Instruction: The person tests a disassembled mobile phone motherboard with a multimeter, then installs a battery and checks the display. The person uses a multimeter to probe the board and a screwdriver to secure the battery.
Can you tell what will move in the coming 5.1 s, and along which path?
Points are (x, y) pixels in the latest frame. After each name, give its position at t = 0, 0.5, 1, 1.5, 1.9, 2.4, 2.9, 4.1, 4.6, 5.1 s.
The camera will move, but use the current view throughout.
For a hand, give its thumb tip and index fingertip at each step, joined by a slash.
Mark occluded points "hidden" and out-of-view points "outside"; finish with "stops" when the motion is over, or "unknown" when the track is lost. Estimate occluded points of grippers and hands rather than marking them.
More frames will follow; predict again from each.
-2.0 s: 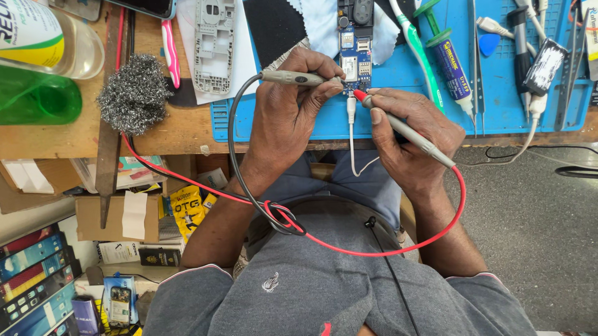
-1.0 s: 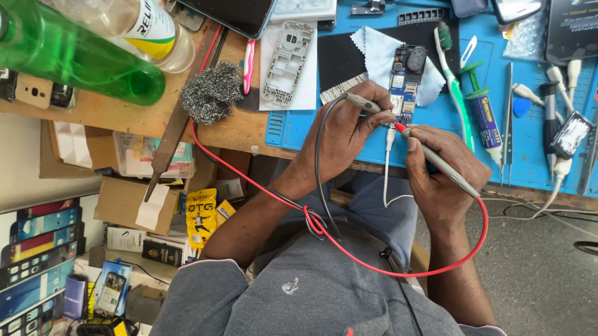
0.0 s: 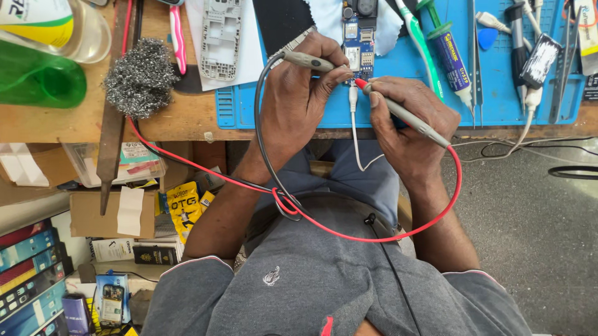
multimeter probe with black lead: (313, 63) (310, 64) (311, 63) (311, 64) (314, 68) (319, 70) (327, 67) (297, 65) (301, 67) (305, 65)
multimeter probe with red lead: (402, 112) (411, 112) (404, 111) (405, 112) (405, 111) (405, 112) (408, 110) (422, 111) (412, 111) (411, 111)
right hand: (373, 91)/(376, 84) (384, 91)/(383, 88) (376, 91)/(375, 89) (378, 90)/(378, 86) (378, 90)/(378, 86) (377, 90)/(377, 85) (379, 88)/(381, 88) (395, 89)/(393, 86) (384, 88)/(384, 85) (385, 89)/(384, 85)

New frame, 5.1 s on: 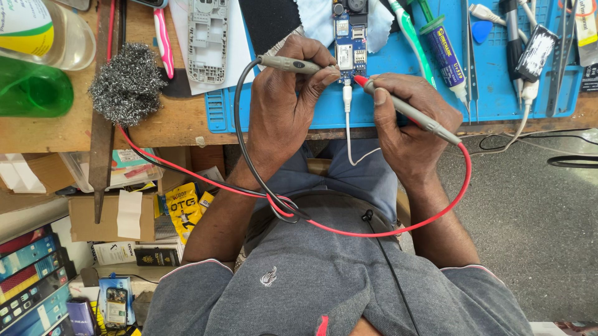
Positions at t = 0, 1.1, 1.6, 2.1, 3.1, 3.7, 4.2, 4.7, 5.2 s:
multimeter probe with black lead: (295, 65) (299, 69) (302, 71) (307, 69) (316, 62) (308, 64) (308, 62) (324, 69) (324, 72)
multimeter probe with red lead: (406, 108) (402, 111) (400, 110) (398, 110) (400, 104) (402, 105) (418, 99) (409, 98) (408, 100)
left hand: (341, 78)/(329, 65) (343, 79)/(332, 67) (346, 80)/(332, 64) (346, 77)/(330, 64) (349, 73)/(337, 57) (344, 70)/(331, 60) (350, 73)/(335, 58) (361, 79)/(346, 63) (364, 84)/(347, 66)
right hand: (378, 86)/(377, 82) (372, 90)/(371, 85) (371, 89)/(370, 83) (371, 88)/(371, 87) (371, 85)/(373, 84) (380, 85)/(379, 81) (393, 78)/(390, 75) (383, 77)/(384, 74) (381, 79)/(383, 76)

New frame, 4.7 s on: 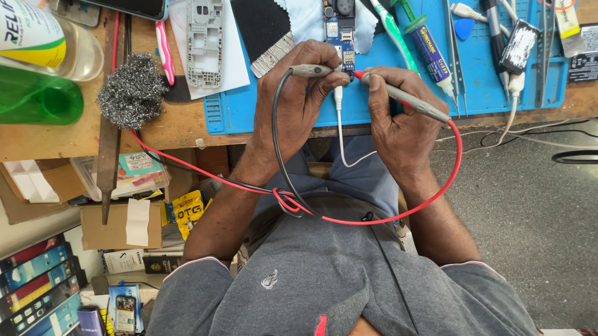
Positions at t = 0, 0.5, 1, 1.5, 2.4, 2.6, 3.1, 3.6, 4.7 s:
multimeter probe with black lead: (315, 71) (315, 73) (323, 73) (324, 70) (303, 67) (302, 68) (302, 73) (310, 71) (315, 67)

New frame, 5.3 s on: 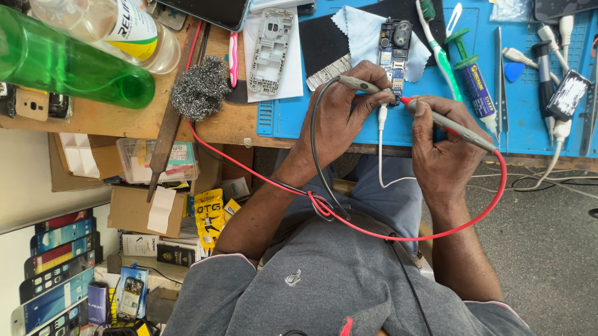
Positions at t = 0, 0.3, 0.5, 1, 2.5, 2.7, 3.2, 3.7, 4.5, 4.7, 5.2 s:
multimeter probe with black lead: (363, 85) (362, 85) (357, 86) (351, 91) (360, 99) (360, 98) (363, 92) (274, 151) hidden hidden hidden
multimeter probe with red lead: (446, 122) (447, 123) (447, 124) (442, 129) (443, 125) (443, 125) (443, 120) (408, 199) hidden hidden hidden
blue phone motherboard with display: (393, 61) (393, 61) (393, 61) (393, 61) (393, 61) (393, 61) (393, 61) (393, 61) (393, 61) (394, 49) (383, 39)
black phone battery with torn white label: (568, 95) (568, 95) (568, 95) (568, 95) (568, 95) (568, 95) (568, 95) (568, 95) (568, 95) (568, 85) (552, 115)
white USB charging cable: (383, 186) (383, 186) (383, 186) (383, 186) (383, 186) (383, 186) (383, 186) (383, 186) (383, 186) (383, 186) (398, 186)
left hand: (393, 98)/(384, 84) (394, 98)/(385, 84) (390, 95)/(383, 83) (389, 101)/(381, 90) (390, 107)/(385, 92) (391, 106)/(386, 91) (390, 102)/(387, 88) (312, 165)/(309, 161) (319, 129)/(314, 102) (390, 85)/(377, 34) (372, 54)/(376, 26)
right hand: (421, 103)/(420, 106) (423, 102)/(421, 106) (422, 104)/(419, 106) (415, 107)/(417, 106) (417, 105)/(418, 108) (418, 106)/(418, 108) (419, 103)/(418, 103) (367, 182)/(376, 173) (556, 90)/(593, 60) (555, 90)/outside (552, 89)/(574, 73)

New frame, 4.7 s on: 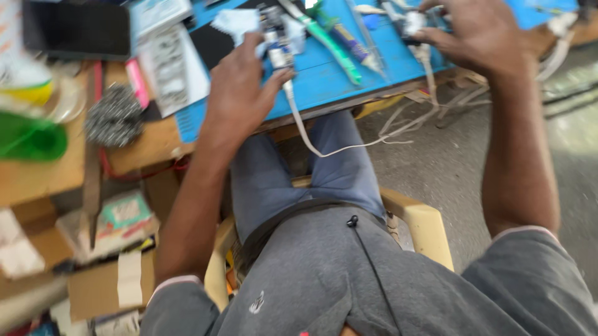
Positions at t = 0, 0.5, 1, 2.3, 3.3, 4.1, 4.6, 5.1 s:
blue phone motherboard with display: (276, 39) (265, 35) (290, 43) (287, 40) (290, 48) (343, 109) (394, 194) (406, 191)
black phone battery with torn white label: (414, 26) (404, 46) (288, 39) (276, 44) (283, 58) (355, 127) (418, 229) (431, 223)
white USB charging cable: (324, 155) (325, 144) (320, 149) (321, 159) (321, 143) (332, 185) (377, 259) (387, 264)
left hand: (291, 72)/(261, 34) (265, 52)/(259, 29) (280, 55)/(285, 36) (275, 53)/(287, 38) (289, 66)/(290, 42) (305, 114)/(307, 99) (341, 182)/(348, 161) (361, 182)/(359, 158)
right hand: (420, 40)/(442, 16) (412, 37)/(420, 20) (314, 22)/(320, 14) (300, 53)/(296, 24) (309, 84)/(294, 31) (346, 137)/(341, 96) (380, 198)/(406, 205) (385, 193)/(423, 200)

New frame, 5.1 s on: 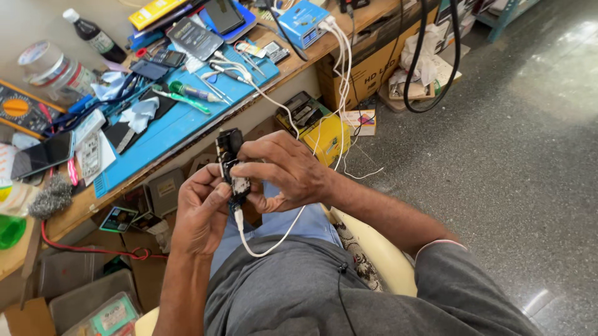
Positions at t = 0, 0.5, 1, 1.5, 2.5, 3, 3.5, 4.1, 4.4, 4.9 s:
blue phone motherboard with display: (233, 169) (245, 161) (243, 141) (260, 122) (238, 143) (221, 146) (231, 147) (242, 154) stops
black phone battery with torn white label: (239, 179) (251, 170) hidden hidden hidden hidden hidden hidden hidden hidden
white USB charging cable: (271, 249) (279, 238) (300, 213) (300, 192) (300, 201) (299, 200) (300, 203) (306, 208) stops
long silver tweezers: (213, 87) (213, 87) (213, 87) (213, 87) (213, 87) hidden hidden (308, 126) (304, 146) (300, 169)
left hand: (225, 185)/(229, 171) (242, 177)/(246, 165) (250, 154)/(242, 144) (259, 135)/(248, 129) (246, 154)/(237, 143) (230, 150)/(223, 144) (237, 152)/(231, 145) (249, 160)/(240, 147) stops
right hand: (251, 188)/(237, 167) (258, 179)/(253, 157) (252, 174)/(250, 131) (270, 138)/(269, 115) (249, 155)/(242, 137) unknown

